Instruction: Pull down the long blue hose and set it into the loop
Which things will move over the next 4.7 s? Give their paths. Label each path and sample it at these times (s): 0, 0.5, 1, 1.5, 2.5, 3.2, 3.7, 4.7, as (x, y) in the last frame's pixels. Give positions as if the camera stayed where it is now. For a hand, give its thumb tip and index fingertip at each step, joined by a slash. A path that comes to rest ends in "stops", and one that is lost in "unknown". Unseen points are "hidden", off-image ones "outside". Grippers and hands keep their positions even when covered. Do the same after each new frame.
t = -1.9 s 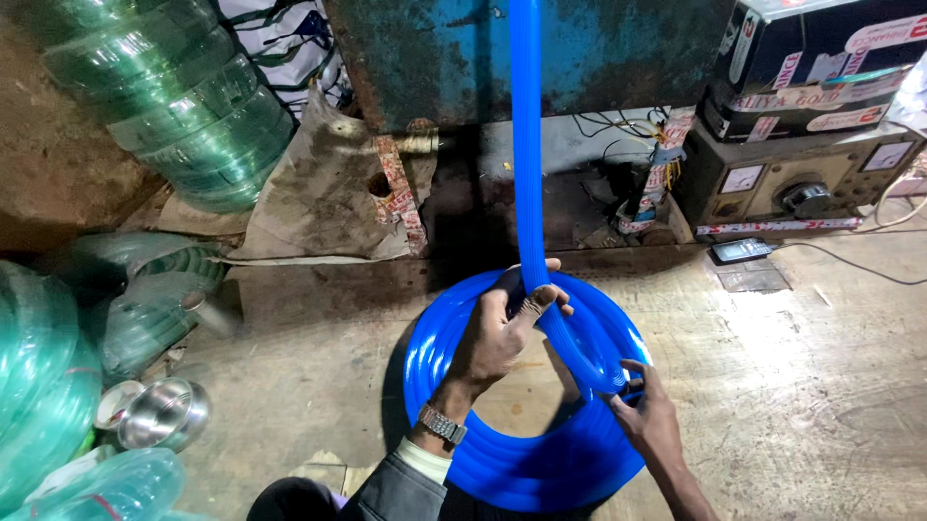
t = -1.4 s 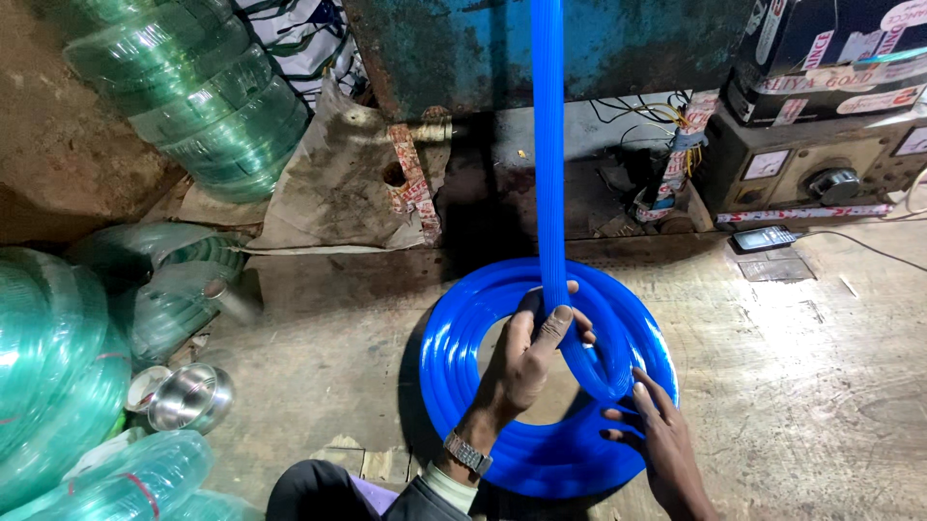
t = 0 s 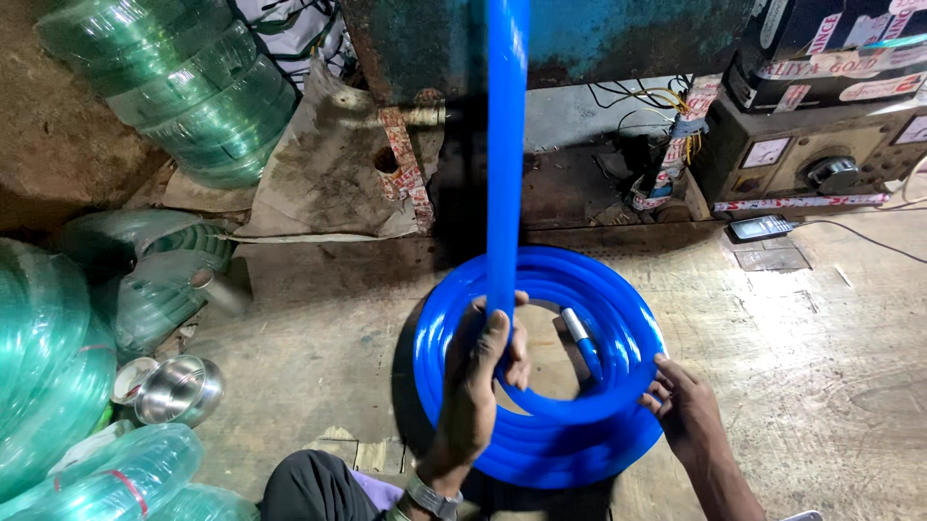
left hand: (498, 315)/(529, 305) (535, 347)/(541, 332) (505, 337)/(517, 330) (507, 351)/(503, 345) (498, 363)/(499, 360) (488, 371)/(488, 374) (480, 371)/(483, 380) (457, 312)/(447, 300)
right hand: (654, 357)/(653, 362) (638, 362)/(650, 356) (628, 361)/(651, 356) (628, 378)/(652, 360) (569, 390)/(575, 383) (576, 445)/(568, 434) (575, 438)/(562, 428) (577, 446)/(569, 442)

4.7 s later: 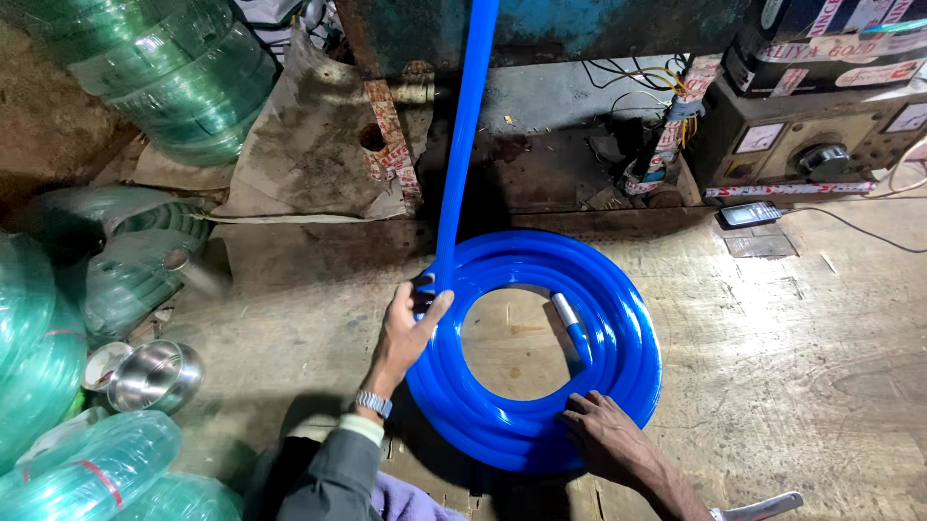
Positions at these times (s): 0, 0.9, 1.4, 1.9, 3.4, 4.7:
long blue hose: (511, 255) (510, 255) (512, 255) (513, 255) (505, 253) (494, 247)
left hand: (447, 295)/(435, 283) (436, 301)/(428, 311) (438, 308)/(430, 315) (433, 309)/(427, 307) (433, 315)/(429, 299) (433, 309)/(443, 290)
right hand: (565, 430)/(557, 425) (563, 431)/(562, 434) (509, 440)/(506, 411) (510, 434)/(500, 420) (445, 393)/(448, 370) (548, 138)/(559, 142)

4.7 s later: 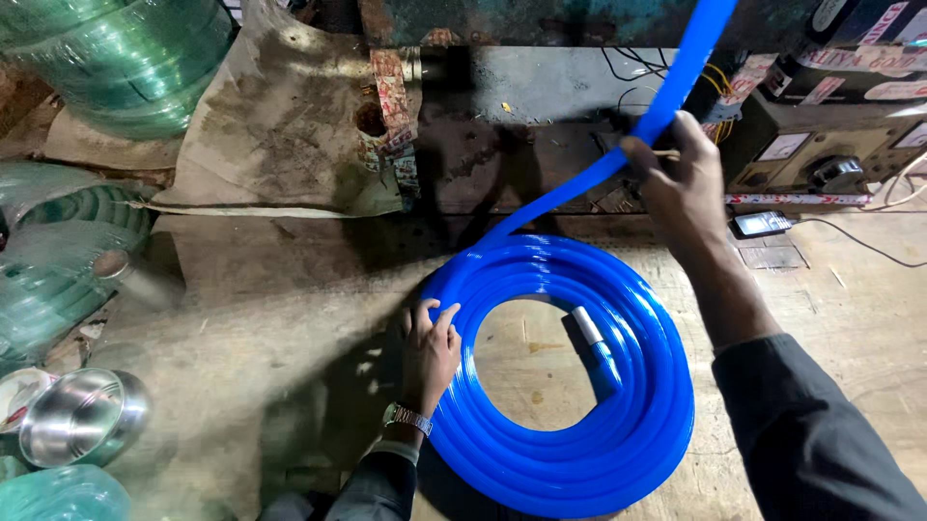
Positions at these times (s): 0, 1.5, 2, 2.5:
left hand: (445, 328)/(457, 306) (451, 326)/(461, 317) (451, 330)/(461, 320) (450, 365)/(452, 332)
right hand: (625, 142)/(640, 148) (648, 240)/(672, 236) (641, 251)/(668, 252) (637, 259)/(666, 264)

